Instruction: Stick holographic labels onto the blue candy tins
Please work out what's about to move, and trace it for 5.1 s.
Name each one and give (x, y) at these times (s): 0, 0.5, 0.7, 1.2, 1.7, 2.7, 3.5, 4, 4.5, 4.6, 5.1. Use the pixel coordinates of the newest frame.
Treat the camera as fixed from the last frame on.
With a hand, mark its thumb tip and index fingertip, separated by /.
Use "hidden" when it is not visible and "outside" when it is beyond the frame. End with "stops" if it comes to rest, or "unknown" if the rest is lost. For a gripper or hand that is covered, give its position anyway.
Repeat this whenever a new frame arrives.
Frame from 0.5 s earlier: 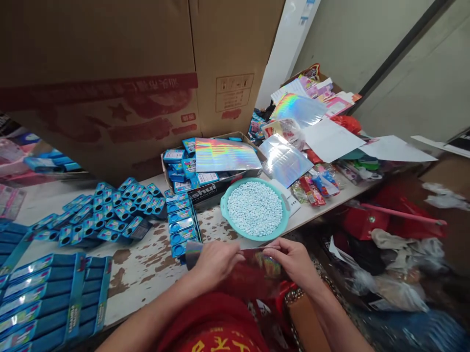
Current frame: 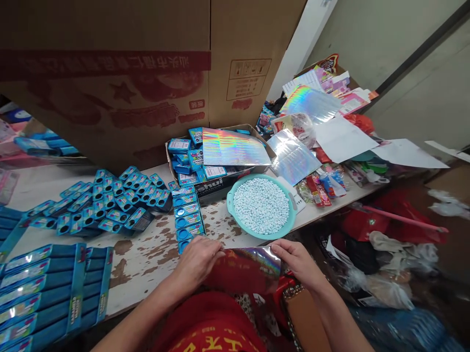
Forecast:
holographic label sheet: (242, 269) (270, 275) (239, 271) (207, 274) (203, 271) (205, 263) (203, 265) (210, 269) (269, 322) (256, 309) (232, 267)
left hand: (223, 250)/(219, 256) (236, 271)/(236, 272) (202, 265)/(202, 270) (168, 271)/(178, 264) (204, 275)/(214, 268) (226, 252)/(228, 250) (227, 253)/(228, 250) (236, 270)/(238, 270) (253, 283)/(256, 289) (245, 268)/(252, 269) (215, 277)/(226, 276)
right hand: (270, 245)/(269, 256) (295, 245)/(289, 248) (270, 247)/(265, 252) (235, 249)/(235, 252) (231, 250)/(232, 255) (235, 246)/(237, 243) (235, 268)/(231, 254) (249, 246)/(241, 244) (249, 253)/(251, 262) (261, 248)/(265, 261) (253, 276)/(258, 255)

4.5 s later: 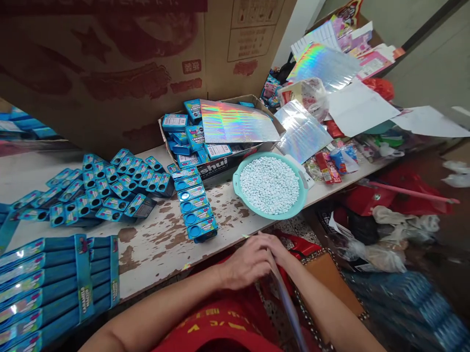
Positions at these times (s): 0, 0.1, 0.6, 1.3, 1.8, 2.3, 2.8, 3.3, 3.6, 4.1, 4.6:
holographic label sheet: (285, 298) (269, 287) (242, 248) (216, 257) (212, 255) (210, 256) (211, 254) (205, 261) stops
small holographic label strip: hidden hidden hidden hidden hidden (242, 235) (257, 261) (220, 237) (191, 211) (177, 185) (185, 186)
left hand: (271, 265)/(273, 270) (259, 249)/(266, 250) (227, 259)/(237, 257) (216, 254)/(225, 241) (228, 242)/(231, 242) (230, 240)/(231, 242) (228, 246)/(231, 241) (219, 236)/(220, 233) (182, 213)/(187, 214) (167, 187)/(172, 188) (174, 190)/(173, 184)
right hand: (258, 234)/(261, 242) (270, 228)/(274, 240) (265, 256)/(269, 236) (233, 236)/(232, 242) (245, 233)/(241, 233) (243, 247)/(237, 235) (268, 262)/(267, 260) (224, 236)/(229, 240) (197, 203)/(200, 210) (183, 179)/(187, 186) (189, 181)/(200, 172)

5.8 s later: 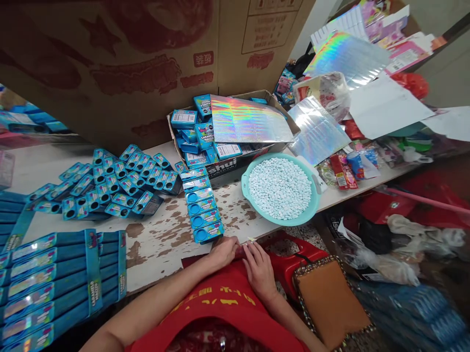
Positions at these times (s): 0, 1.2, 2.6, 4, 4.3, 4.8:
holographic label sheet: (217, 256) (207, 266) (218, 255) (210, 259) (210, 259) (215, 259)
small holographic label strip: (248, 242) (196, 194) stops
small holographic label strip: hidden hidden hidden (245, 243) (242, 248) (256, 273)
left hand: (235, 245)/(237, 249) (188, 206)/(190, 203) (231, 252)/(231, 252) (232, 247)/(229, 256) (232, 247)/(229, 256) (235, 251)/(236, 242)
right hand: (246, 259)/(241, 246) (204, 197)/(206, 201) (254, 253)/(252, 250) (239, 259)/(235, 244) (241, 262)/(237, 255) (262, 269)/(263, 272)

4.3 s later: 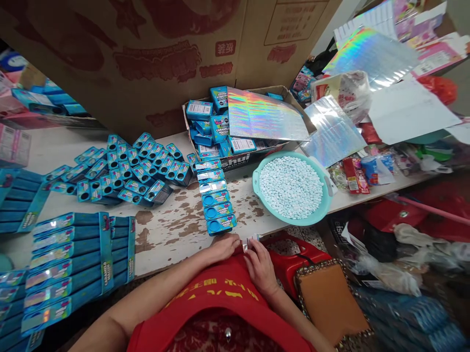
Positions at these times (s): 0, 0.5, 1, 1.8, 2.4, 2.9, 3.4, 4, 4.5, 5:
small holographic label strip: (250, 242) (265, 268) (246, 240) (216, 204) (206, 201) (220, 200) (218, 203) (209, 206) (212, 199) (214, 199)
left hand: (240, 241)/(237, 249) (243, 245)/(244, 236) (237, 240)/(239, 241) (210, 208)/(211, 202) (198, 201)/(199, 205) (193, 202)/(192, 192) (212, 203)/(207, 209) (201, 202)/(198, 213) (203, 196)/(199, 207) (206, 201)/(199, 208)
right hand: (248, 256)/(244, 249) (272, 264)/(272, 268) (256, 236)/(259, 241) (221, 201)/(225, 208) (213, 197)/(218, 204) (225, 198)/(231, 205) (226, 199)/(231, 206) (216, 198)/(221, 207) (217, 195)/(226, 192) (220, 193)/(227, 191)

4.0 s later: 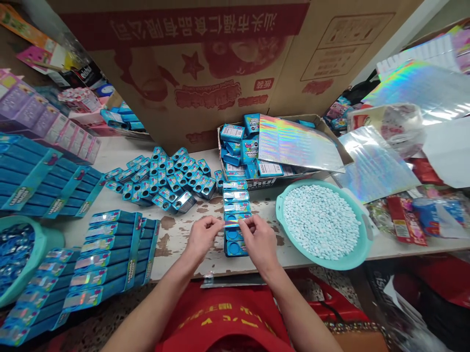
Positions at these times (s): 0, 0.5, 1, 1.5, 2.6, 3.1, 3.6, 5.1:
holographic label sheet: (236, 282) (236, 282) (236, 282) (250, 281) (244, 275) (248, 291) (248, 291) (243, 275)
small holographic label strip: (231, 225) (235, 218) stops
small holographic label strip: hidden hidden hidden hidden (272, 287) (271, 274) (236, 241) (235, 228)
left hand: (226, 220)/(221, 230) (228, 213)/(222, 223) (229, 218)/(220, 224) (253, 293)/(255, 287) (247, 265)/(246, 268) (268, 280)/(266, 278) (229, 238)/(232, 238) (241, 266)/(240, 272)
right hand: (241, 219)/(244, 228) (240, 215)/(250, 213) (244, 213)/(251, 212) (284, 271)/(283, 271) (275, 289)/(275, 294) (282, 273)/(285, 275) (245, 235)/(247, 242) (271, 266)/(269, 264)

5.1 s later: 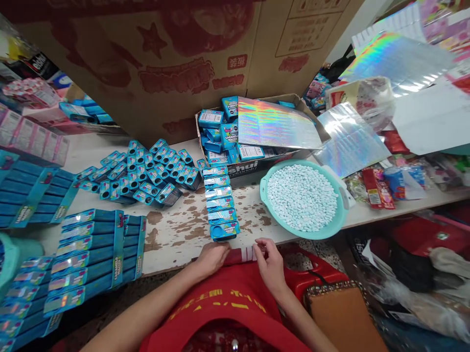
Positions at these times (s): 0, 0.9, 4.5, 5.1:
holographic label sheet: (228, 257) (229, 256) (168, 295) (199, 289)
tray of blue candy tins: (220, 201) (220, 201) (1, 274) outside
small holographic label strip: (217, 181) (217, 181) outside outside
small holographic label strip: (218, 193) (218, 193) outside outside
small holographic label strip: (220, 202) (220, 202) outside outside
small holographic label strip: (221, 215) (221, 215) outside outside
small holographic label strip: (255, 252) (254, 274) outside outside
left hand: (229, 250)/(230, 255) (227, 248)/(228, 251) outside outside
right hand: (256, 246)/(255, 244) (254, 273)/(256, 281) unknown

